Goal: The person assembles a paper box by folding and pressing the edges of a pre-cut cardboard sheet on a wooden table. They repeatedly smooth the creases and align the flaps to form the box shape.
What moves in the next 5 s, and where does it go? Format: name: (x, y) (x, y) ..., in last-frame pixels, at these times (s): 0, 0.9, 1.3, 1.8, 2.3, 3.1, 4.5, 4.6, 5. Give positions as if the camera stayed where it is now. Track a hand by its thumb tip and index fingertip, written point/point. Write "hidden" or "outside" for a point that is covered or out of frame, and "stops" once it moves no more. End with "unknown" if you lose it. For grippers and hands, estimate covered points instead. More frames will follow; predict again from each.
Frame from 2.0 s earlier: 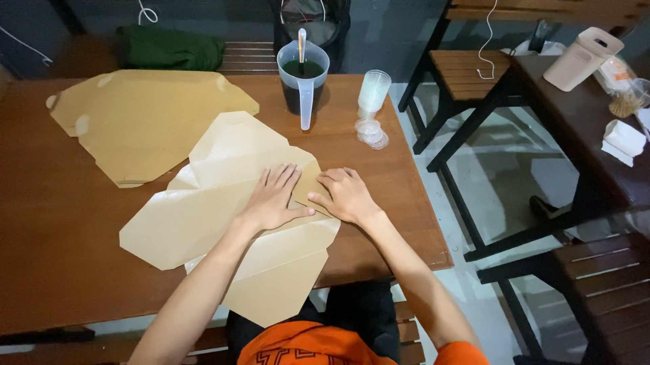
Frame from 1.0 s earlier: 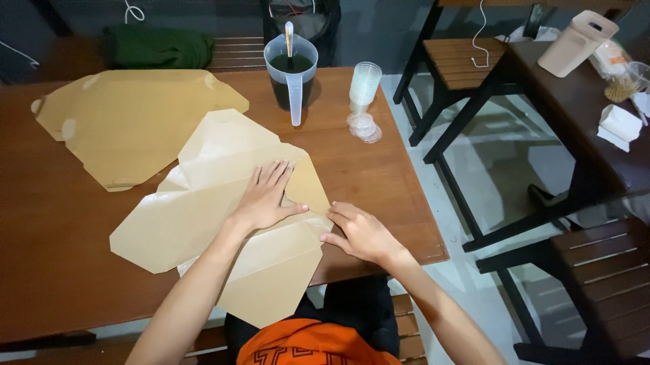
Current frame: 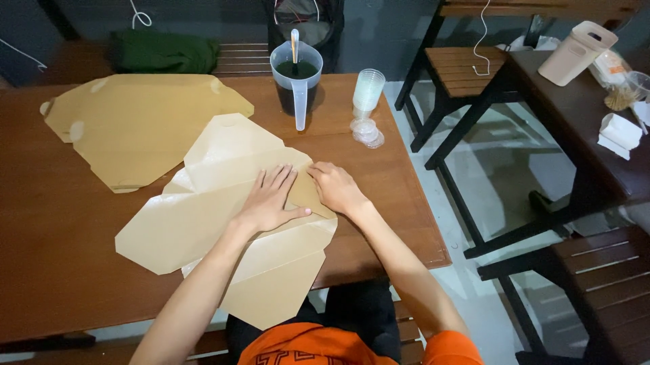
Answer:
right hand: (317, 180)/(310, 174) (333, 233)/(331, 223) (315, 220)/(320, 204) (303, 183)/(308, 173) (307, 191)/(312, 180) (321, 246)/(329, 223) (304, 213)/(316, 195) (309, 226)/(321, 203) (315, 246)/(329, 220)

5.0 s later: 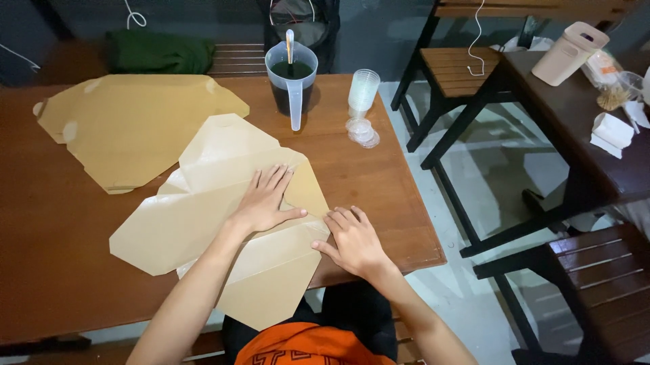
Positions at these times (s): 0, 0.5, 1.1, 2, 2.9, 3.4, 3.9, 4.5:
right hand: (312, 245)/(326, 219) (309, 234)/(321, 211) (292, 183)/(304, 172) (317, 243)/(326, 219) (296, 200)/(308, 184) (291, 177)/(301, 165) (305, 216)/(317, 199) (314, 244)/(323, 220)

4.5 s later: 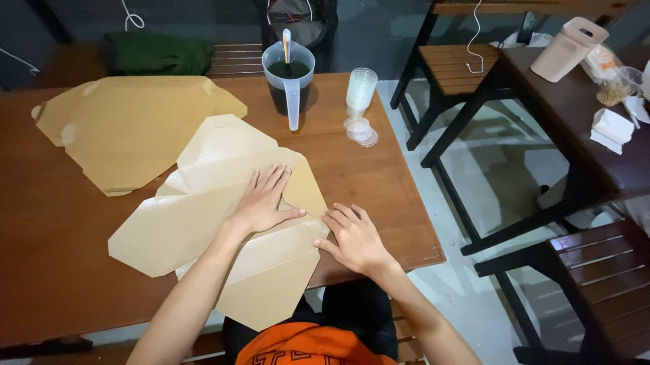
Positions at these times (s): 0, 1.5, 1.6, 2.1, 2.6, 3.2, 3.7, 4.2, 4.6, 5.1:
pre-cut cardboard box sheet: (233, 218) (233, 218) (233, 218) (234, 218) (235, 217) (237, 216) (238, 201) (245, 211) stops
left hand: (306, 213)/(289, 173) (308, 214)/(290, 173) (308, 213)/(289, 173) (307, 213)/(289, 173) (309, 209)/(289, 173) (287, 193)/(284, 190) (269, 185)/(277, 162) (255, 168)/(243, 146) (304, 209)/(291, 171) (306, 215)/(288, 175)
right hand: (314, 242)/(324, 218) (314, 242)/(324, 213) (316, 247)/(326, 217) (304, 221)/(316, 199) (300, 177)/(305, 166) (310, 174)/(305, 175) (297, 174)/(287, 167) (282, 192)/(296, 157) (282, 196)/(289, 175) (300, 206)/(303, 185)

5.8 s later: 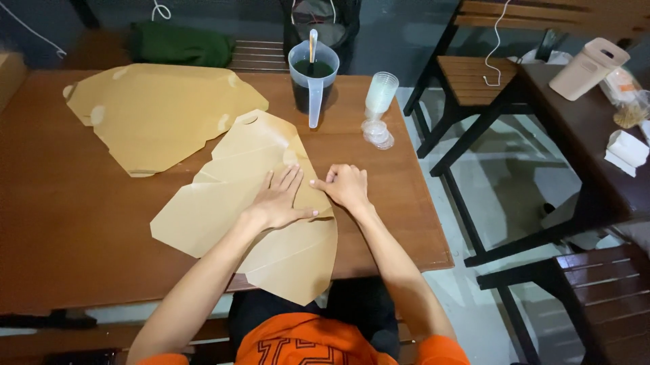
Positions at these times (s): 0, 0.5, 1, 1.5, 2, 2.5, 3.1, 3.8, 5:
right hand: (312, 187)/(327, 187) (306, 163)/(318, 171) (316, 181)/(328, 180) (323, 204)/(338, 204) (311, 169)/(325, 174) (317, 187)/(327, 186) (322, 188)/(329, 185) (308, 171)/(318, 174) (318, 206)/(333, 193)

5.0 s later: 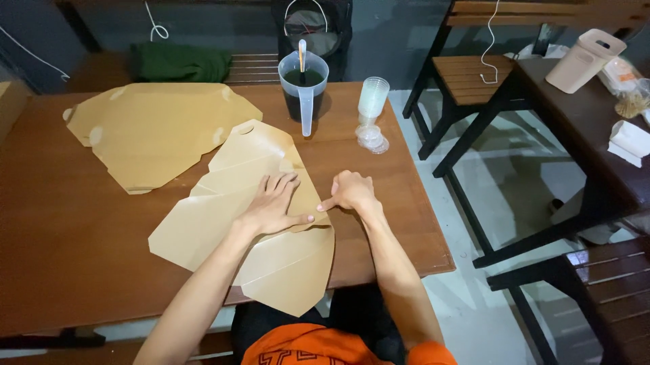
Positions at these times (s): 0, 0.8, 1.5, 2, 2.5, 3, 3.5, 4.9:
right hand: (317, 212)/(332, 199) (306, 176)/(322, 178) (313, 214)/(329, 186) (309, 191)/(327, 172) (299, 163)/(316, 152) (306, 184)/(321, 166) (320, 213)/(331, 188) (307, 171)/(321, 163)

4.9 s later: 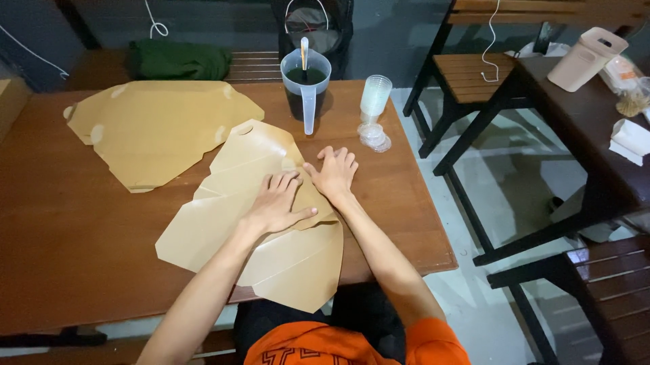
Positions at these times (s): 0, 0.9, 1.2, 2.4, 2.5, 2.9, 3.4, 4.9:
right hand: (307, 168)/(321, 160) (321, 203)/(336, 164) (312, 183)/(329, 158) (329, 215)/(335, 175) (331, 216)/(334, 175) (310, 185)/(327, 162) (304, 172)/(320, 159) (305, 167)/(314, 168)

